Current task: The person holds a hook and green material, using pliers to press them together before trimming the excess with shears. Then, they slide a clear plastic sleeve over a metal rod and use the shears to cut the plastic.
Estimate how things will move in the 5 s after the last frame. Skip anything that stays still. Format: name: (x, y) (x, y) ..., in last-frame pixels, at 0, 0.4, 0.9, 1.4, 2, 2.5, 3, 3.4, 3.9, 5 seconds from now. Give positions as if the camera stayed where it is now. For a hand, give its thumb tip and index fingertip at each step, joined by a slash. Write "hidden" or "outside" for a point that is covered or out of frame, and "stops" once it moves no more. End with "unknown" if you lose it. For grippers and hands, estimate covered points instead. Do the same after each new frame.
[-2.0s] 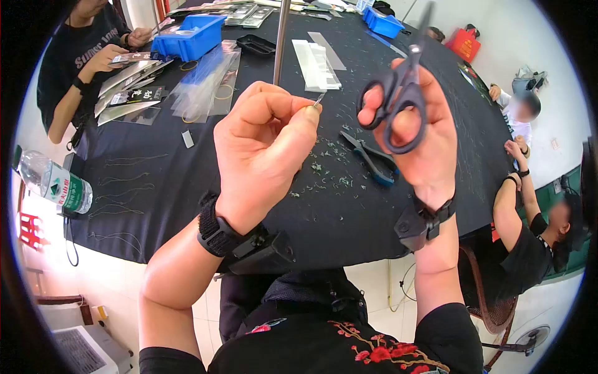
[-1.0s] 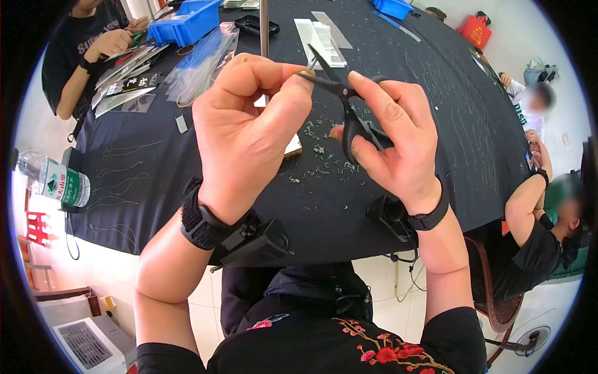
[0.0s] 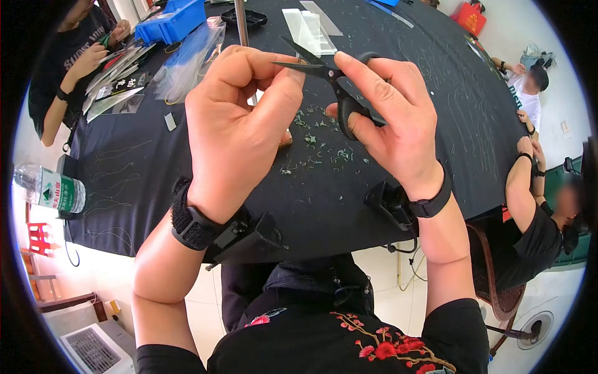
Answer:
black scissors: (337, 79) (340, 77) (338, 78) (334, 80) (361, 73) (347, 93) (334, 123) (330, 130) stops
small hook with green line: (298, 58) (302, 60) (300, 62) (301, 61) (303, 61) (310, 64) (333, 96) (342, 108) outside outside
left hand: (293, 74)/(292, 69) (297, 74)/(294, 64) (295, 75)/(291, 68) (296, 74)/(291, 77) (293, 74)/(297, 72) (297, 79)/(303, 73) (312, 104)/(314, 98) (324, 116)/(331, 113) (313, 99)/(313, 89) (311, 102)/(307, 93)
right hand: (353, 114)/(340, 64) (362, 108)/(348, 62) (357, 111)/(344, 65) (359, 113)/(344, 72) (358, 104)/(360, 53) (335, 119)/(356, 84) (346, 141)/(346, 128) (357, 112)/(344, 104) outside outside

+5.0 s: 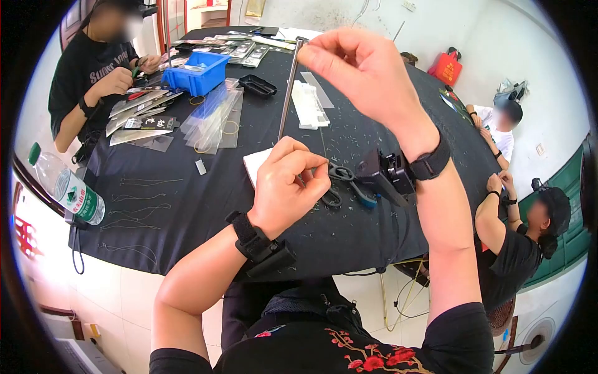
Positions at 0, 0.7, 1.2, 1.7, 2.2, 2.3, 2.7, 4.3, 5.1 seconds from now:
small hook with green line: (307, 45) (302, 47) (299, 43) (295, 45) (297, 43) (297, 43) (297, 44) (305, 47) (305, 45)
clear plastic sleeve: (311, 105) (311, 105) (311, 105) (313, 108) (301, 108) (298, 112) (299, 130) (344, 79) (317, 27)
left hand: (322, 169)/(321, 164) (297, 130)/(289, 103) (295, 135)/(294, 120) (297, 136)/(294, 123) (295, 134)/(293, 120) (294, 133)/(291, 120) (294, 136)/(290, 124) (298, 141)/(289, 115) (298, 142)/(289, 115)
right hand: (310, 58)/(310, 54) (290, 145)/(292, 151) (318, 134)/(319, 130) (322, 114)/(323, 113) (319, 104)/(317, 99) (313, 114)/(309, 109) (321, 124)/(310, 128) (325, 31)/(323, 17) (320, 28)/(314, 15)

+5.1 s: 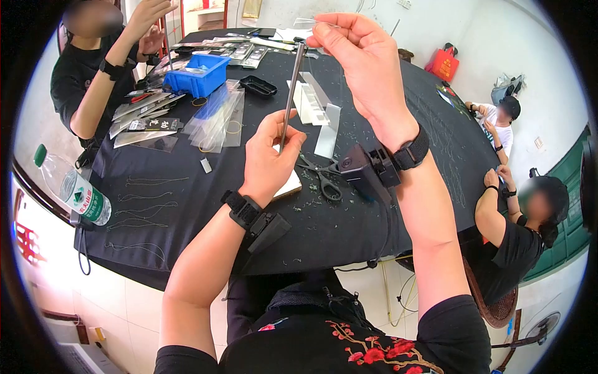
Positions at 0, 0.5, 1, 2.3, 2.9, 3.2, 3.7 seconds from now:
clear plastic sleeve: (316, 30) (311, 40) (323, 63) (318, 48) (306, 45) (298, 62) (298, 90)
left hand: (301, 138)/(291, 113) (301, 137)/(294, 114) (302, 138)/(293, 114) (302, 139)/(294, 114) (303, 139)/(295, 116) (303, 139)/(295, 115) (293, 143)/(281, 103)
right hand: (320, 32)/(314, 20) (323, 31)/(313, 23) (322, 25)/(324, 26) (320, 20)/(322, 16) (318, 36)/(320, 30) (313, 68)/(321, 44) (297, 139)/(305, 108)

